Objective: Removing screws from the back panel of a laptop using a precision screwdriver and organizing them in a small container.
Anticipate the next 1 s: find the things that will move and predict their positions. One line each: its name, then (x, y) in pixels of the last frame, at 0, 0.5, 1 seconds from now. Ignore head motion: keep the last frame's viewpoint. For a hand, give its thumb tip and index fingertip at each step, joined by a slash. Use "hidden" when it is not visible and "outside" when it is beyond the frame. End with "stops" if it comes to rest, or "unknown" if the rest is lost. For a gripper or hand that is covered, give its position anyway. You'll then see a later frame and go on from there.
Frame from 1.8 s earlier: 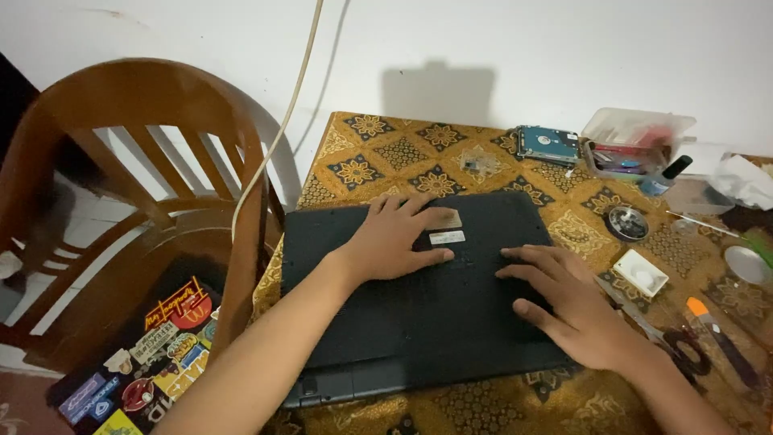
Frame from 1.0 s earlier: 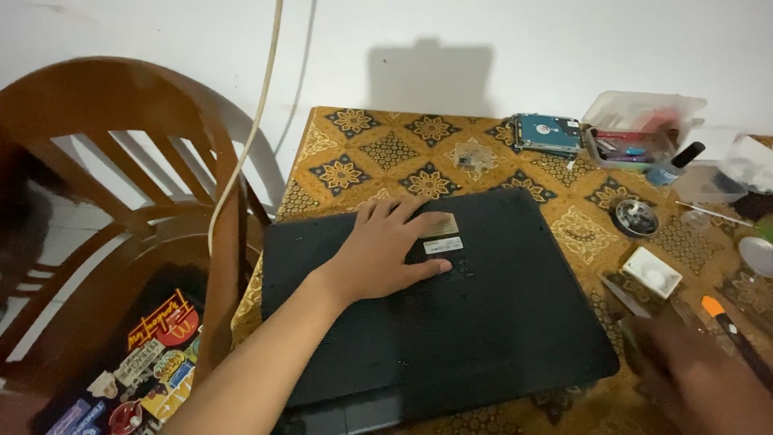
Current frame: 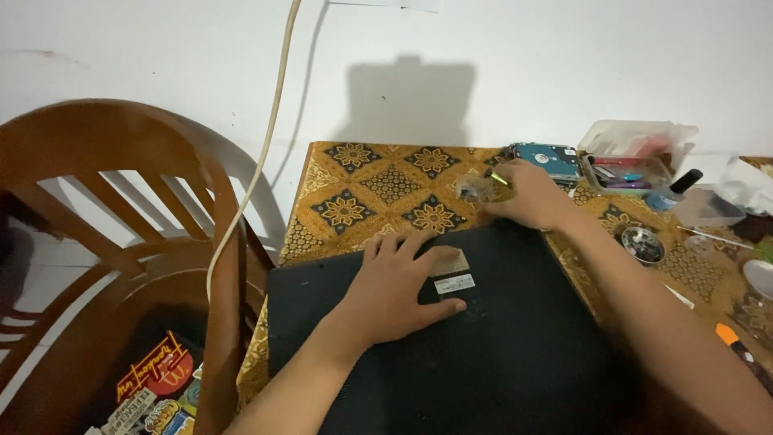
green precision screwdriver: (498, 178) (526, 231) (580, 277)
small clear plastic screw container: (475, 187) (482, 246) (494, 308)
left hand: (464, 305)/(459, 250) (466, 296)/(445, 224) (476, 331)/(476, 296)
right hand: (478, 208)/(488, 175) (495, 264)/(489, 236) (547, 287)/(530, 277)

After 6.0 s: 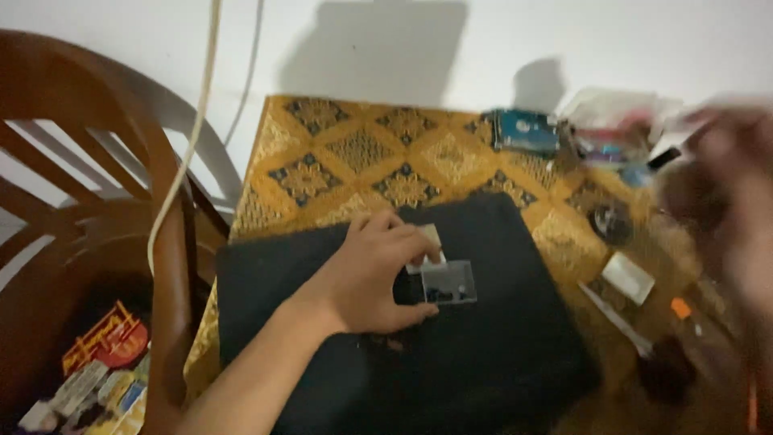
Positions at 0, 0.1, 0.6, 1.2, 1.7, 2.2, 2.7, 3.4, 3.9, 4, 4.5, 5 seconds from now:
green precision screwdriver: hidden (689, 252) (597, 325) (559, 343) (565, 337) (576, 334) (578, 341) (585, 194) (565, 193) (564, 193) (555, 201) (551, 212)
small clear plastic screw container: (448, 283) (453, 291) (486, 328) (492, 335) stops
left hand: (437, 313)/(441, 266) (440, 323)/(445, 274) (469, 351)/(484, 306) (479, 364)/(489, 312) (479, 371)/(490, 314) (495, 353)/(497, 326) (494, 348)/(494, 336) (554, 238)/(541, 235) (518, 231)/(536, 230) (516, 233)/(532, 233) (507, 234)/(518, 228) (514, 240)/(531, 216)

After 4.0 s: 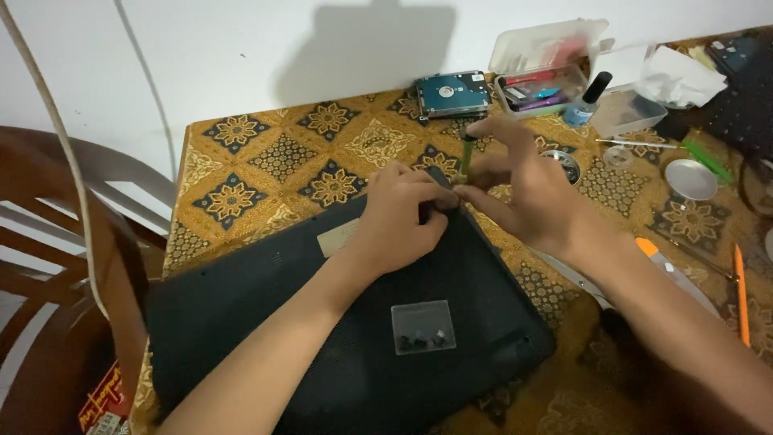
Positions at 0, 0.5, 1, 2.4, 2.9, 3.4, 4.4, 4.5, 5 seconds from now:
black laptop: (344, 326) (344, 326) (344, 326) (361, 359) (354, 356) (358, 367) stops
green precision screwdriver: (466, 158) (464, 168) (465, 181) (583, 220) (549, 247) (593, 236) (548, 258) (545, 263) (541, 272)
left hand: (440, 210)/(459, 206) (433, 213)/(446, 204) (441, 217)/(456, 189) (416, 273)/(414, 228) (354, 294)/(345, 243) (359, 308)/(348, 255) (339, 298)/(343, 262) stops
right hand: (461, 195)/(474, 132) (466, 202)/(466, 145) (474, 209)/(471, 151) (556, 245)/(610, 184) (549, 324)/(548, 309) (572, 287)/(574, 292) (548, 279)/(565, 232) (552, 283)/(555, 239) (554, 292)/(541, 258)

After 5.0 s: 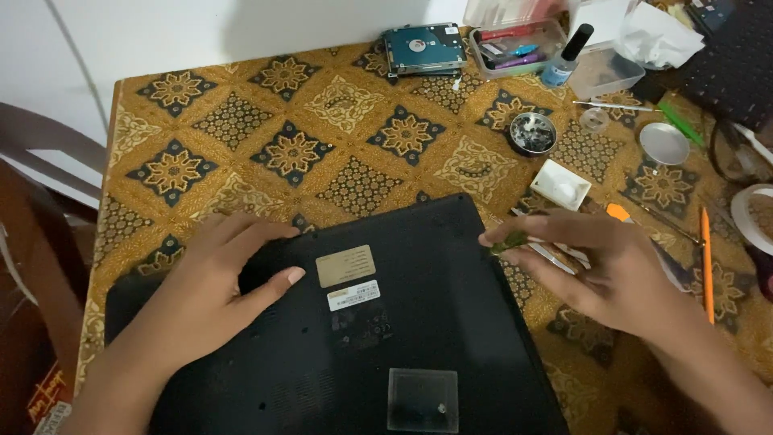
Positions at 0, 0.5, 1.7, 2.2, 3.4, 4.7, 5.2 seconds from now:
right hand: (523, 262)/(509, 227) (504, 262)/(503, 221) (520, 256)/(522, 192) (516, 258)/(502, 210) (495, 262)/(515, 199) (504, 265)/(506, 229) (501, 261)/(526, 233)

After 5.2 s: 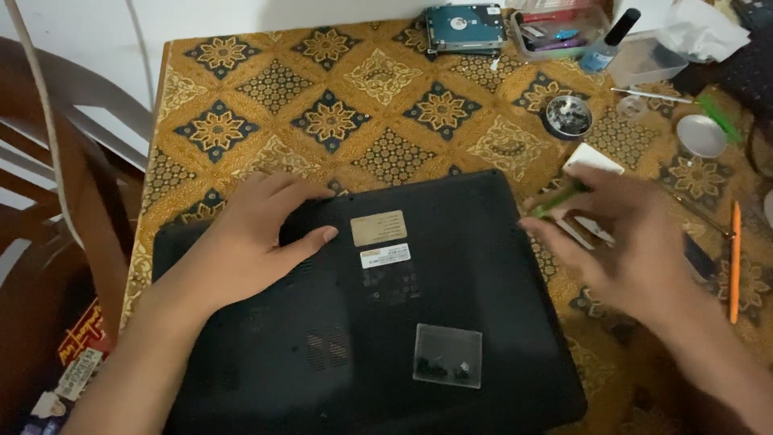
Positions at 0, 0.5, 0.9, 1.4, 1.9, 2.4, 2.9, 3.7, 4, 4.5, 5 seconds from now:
green precision screwdriver: (553, 201) (473, 311) (468, 309) (510, 278) (515, 279) (528, 227) (523, 129) (515, 133) (514, 134) (517, 129) (512, 136)
left hand: (329, 232)/(332, 198) (329, 233)/(331, 197) (329, 233)/(331, 198) (400, 344)/(412, 282) (414, 340)/(421, 328) (466, 256)/(464, 260) (485, 169)/(494, 176) (478, 166)/(495, 168) (477, 166)/(496, 167) (477, 163)/(494, 168) (475, 163)/(489, 169)
right hand: (534, 230)/(562, 203) (476, 349)/(496, 259) (473, 346)/(483, 261) (503, 325)/(543, 239) (560, 267)/(514, 250) (507, 243)/(510, 238) (522, 156)/(533, 93) (514, 157)/(520, 99) (514, 158)/(523, 98) (517, 155)/(526, 93) (517, 160)/(520, 101)

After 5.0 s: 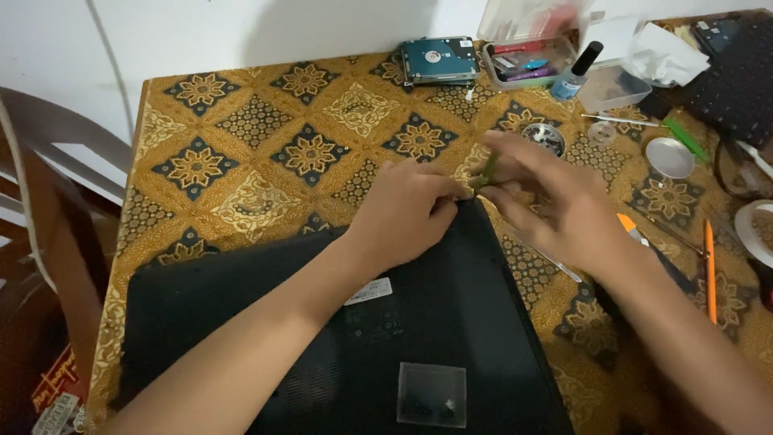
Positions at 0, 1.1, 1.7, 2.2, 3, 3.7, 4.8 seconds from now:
green precision screwdriver: (486, 170) (493, 174) (498, 162) (491, 185) (494, 172) (533, 206) (452, 371)
left hand: (453, 194)/(468, 199) (448, 197)/(454, 203) (446, 199)/(453, 204) (445, 199)/(441, 215) (446, 205)/(452, 198) (400, 224)/(413, 201) (329, 249)/(338, 224)
right hand: (493, 193)/(490, 138) (484, 197)/(491, 145) (483, 192)/(499, 133) (476, 199)/(471, 150) (481, 195)/(487, 136) (493, 248)/(565, 148) (471, 410)/(448, 319)

